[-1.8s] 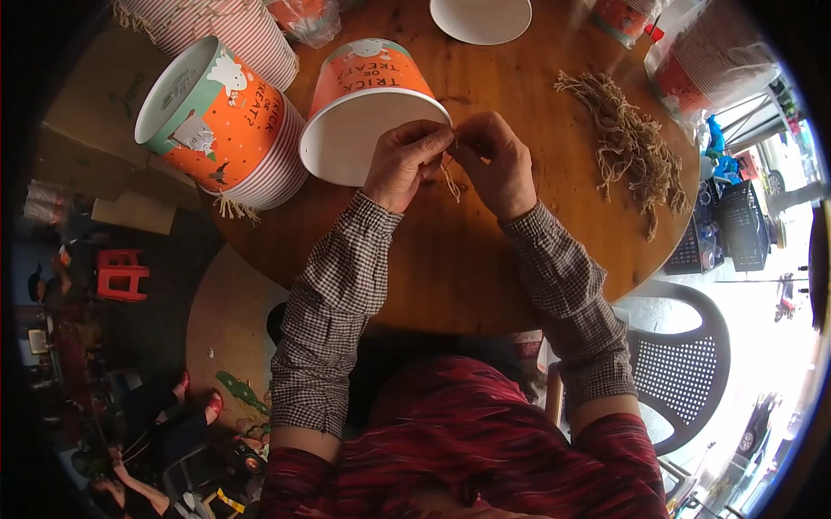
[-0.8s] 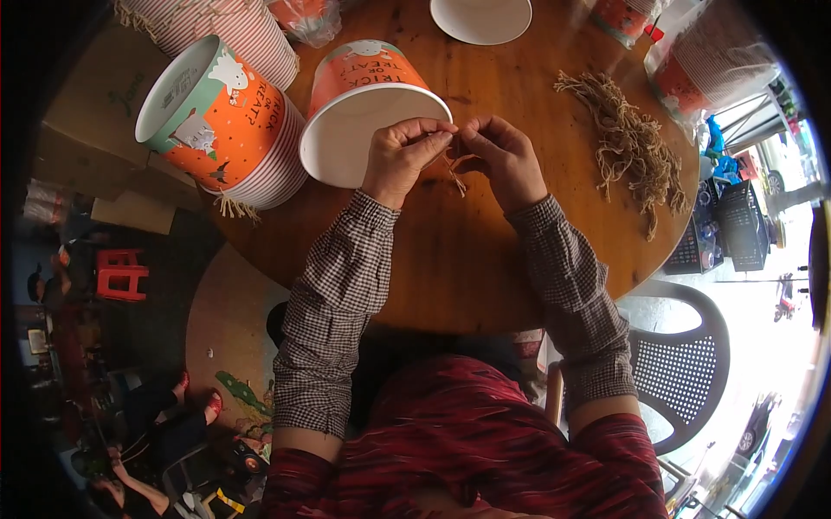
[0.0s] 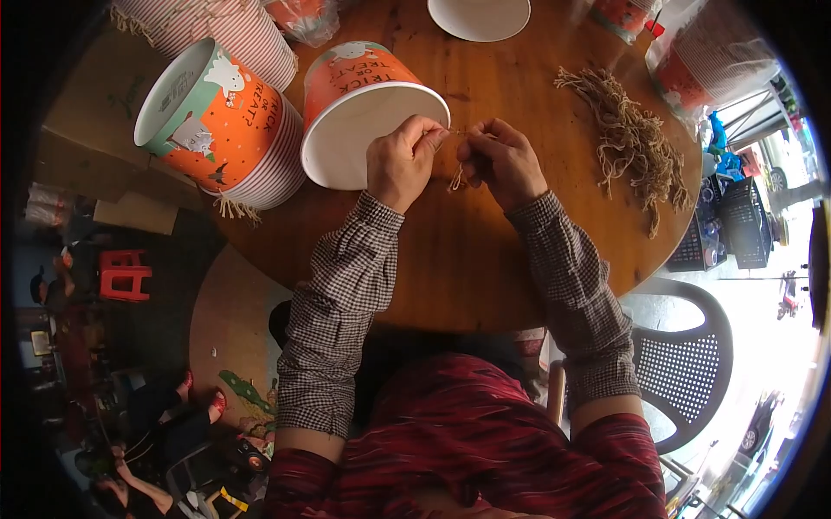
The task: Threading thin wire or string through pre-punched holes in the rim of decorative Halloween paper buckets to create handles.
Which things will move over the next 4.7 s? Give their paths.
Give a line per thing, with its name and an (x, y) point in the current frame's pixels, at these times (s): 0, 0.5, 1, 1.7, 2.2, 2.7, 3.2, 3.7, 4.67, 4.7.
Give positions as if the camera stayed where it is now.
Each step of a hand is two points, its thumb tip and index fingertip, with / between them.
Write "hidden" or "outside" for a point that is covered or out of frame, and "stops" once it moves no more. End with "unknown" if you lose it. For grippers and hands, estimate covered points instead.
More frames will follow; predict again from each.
orange Halloween paper bucket: (371, 114) (370, 114) (369, 115) (369, 115) (382, 110) (383, 112) (383, 84) (438, 72) (381, 257) (384, 260)
piece of jute twine: (458, 161) (466, 157) (461, 161) (450, 158) (458, 141) (468, 151) (455, 250) (456, 204) (421, 331) (422, 334)
left hand: (443, 128)/(436, 129) (443, 132)/(442, 131) (446, 136)/(444, 137) (439, 130)/(443, 141) (449, 135)/(465, 138) (466, 147)/(476, 143) (455, 143)/(458, 143) (399, 134)/(405, 136) (278, 247)/(283, 254) (287, 242)/(294, 250)
right hand: (476, 130)/(474, 135) (488, 112)/(476, 137) (470, 130)/(472, 153) (469, 132)/(466, 149) (470, 161)/(466, 167) (475, 167)/(474, 172) (448, 274)/(450, 276) (502, 251)/(497, 251) (528, 296)/(514, 296) (525, 300)/(511, 300)

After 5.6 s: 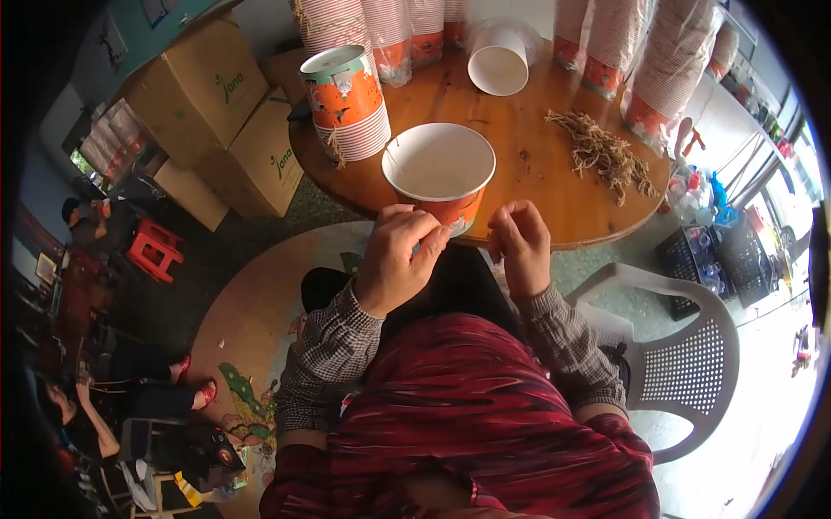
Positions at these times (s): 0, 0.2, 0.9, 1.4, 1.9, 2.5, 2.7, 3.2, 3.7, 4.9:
orange Halloween paper bucket: (439, 173) (438, 171) (445, 171) (450, 172) (457, 169) (448, 168) (450, 169) (454, 168) (477, 158) (474, 161)
piece of jute twine: (454, 230) (458, 228) (457, 226) (460, 221) (480, 228) (490, 148) (492, 153) (497, 153) (500, 148) (505, 145)
left hand: (447, 230)/(440, 232) (462, 243)/(453, 241) (468, 245)/(460, 242) (478, 236)/(467, 251) (487, 231)/(480, 227) (469, 199)/(469, 180) (469, 200)/(471, 182) (476, 199)/(479, 181) (497, 188)/(493, 180) (500, 145)/(494, 138)
right hand: (497, 212)/(491, 213) (483, 233)/(474, 228) (481, 244)/(479, 246) (487, 247)/(486, 245) (505, 224)/(501, 225) (490, 199)/(488, 194) (489, 201)/(488, 196) (489, 198)/(490, 195) (519, 159)/(520, 148) (511, 140)/(510, 142)

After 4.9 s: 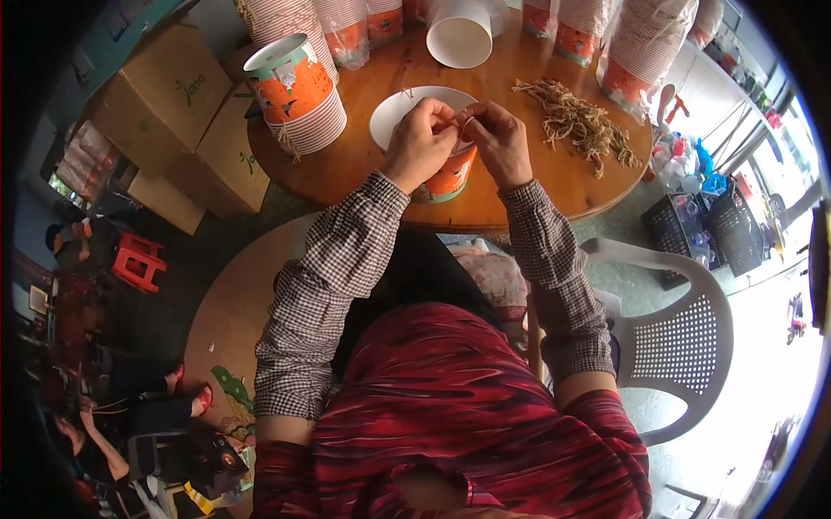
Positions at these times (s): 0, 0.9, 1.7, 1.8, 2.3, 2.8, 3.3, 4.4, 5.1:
orange Halloween paper bucket: (426, 143) (426, 143) (420, 142) (418, 142) (420, 143) (451, 136) (471, 139) (464, 140) (462, 141)
piece of jute twine: (458, 122) (460, 122) (469, 128) (469, 128) (452, 148) (454, 130) (473, 122) stops
left hand: (453, 123)/(447, 116) (459, 131)/(458, 134) (458, 133)/(459, 132) (455, 137)/(453, 135) (452, 131)/(456, 140) (458, 141)/(466, 148) (454, 130)/(459, 137) (460, 140)/(462, 134) (462, 137)/(472, 135)
right hand: (465, 116)/(464, 119) (480, 116)/(471, 106) (485, 125)/(485, 121) (497, 122)/(499, 116) (498, 153)/(492, 141) (474, 138)/(469, 136) (465, 142)/(465, 144) (476, 140)/(477, 139) (477, 145)/(476, 133)

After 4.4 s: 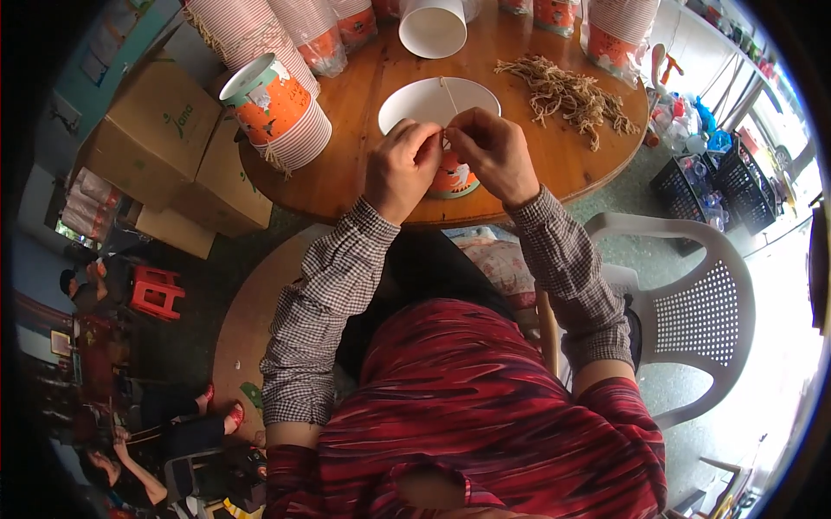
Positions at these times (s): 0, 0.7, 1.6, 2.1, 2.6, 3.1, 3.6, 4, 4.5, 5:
orange Halloween paper bucket: (441, 134) (439, 135) (441, 132) (431, 130) (421, 130) (425, 135) (433, 136) (431, 137) (439, 139) (417, 144)
piece of jute twine: (451, 106) (447, 111) (453, 110) (452, 112) (448, 116) (440, 107) (436, 104) (434, 108) (438, 123) (412, 117)
left hand: (437, 135)/(437, 128) (437, 131)/(448, 127) (435, 133)/(439, 131) (446, 154)/(442, 153) (439, 164)/(439, 162) (452, 135)/(448, 132) (432, 131)/(437, 126) (424, 131)/(425, 121) (420, 150)/(415, 148) (441, 146)/(429, 123)
right hand: (454, 132)/(455, 130) (454, 137)/(452, 124) (461, 139)/(460, 131) (468, 124)/(472, 120) (466, 118)/(469, 116) (453, 119)/(456, 110) (445, 125)/(443, 104) (441, 127)/(439, 112) (439, 87)/(439, 79) (429, 100)/(428, 93)

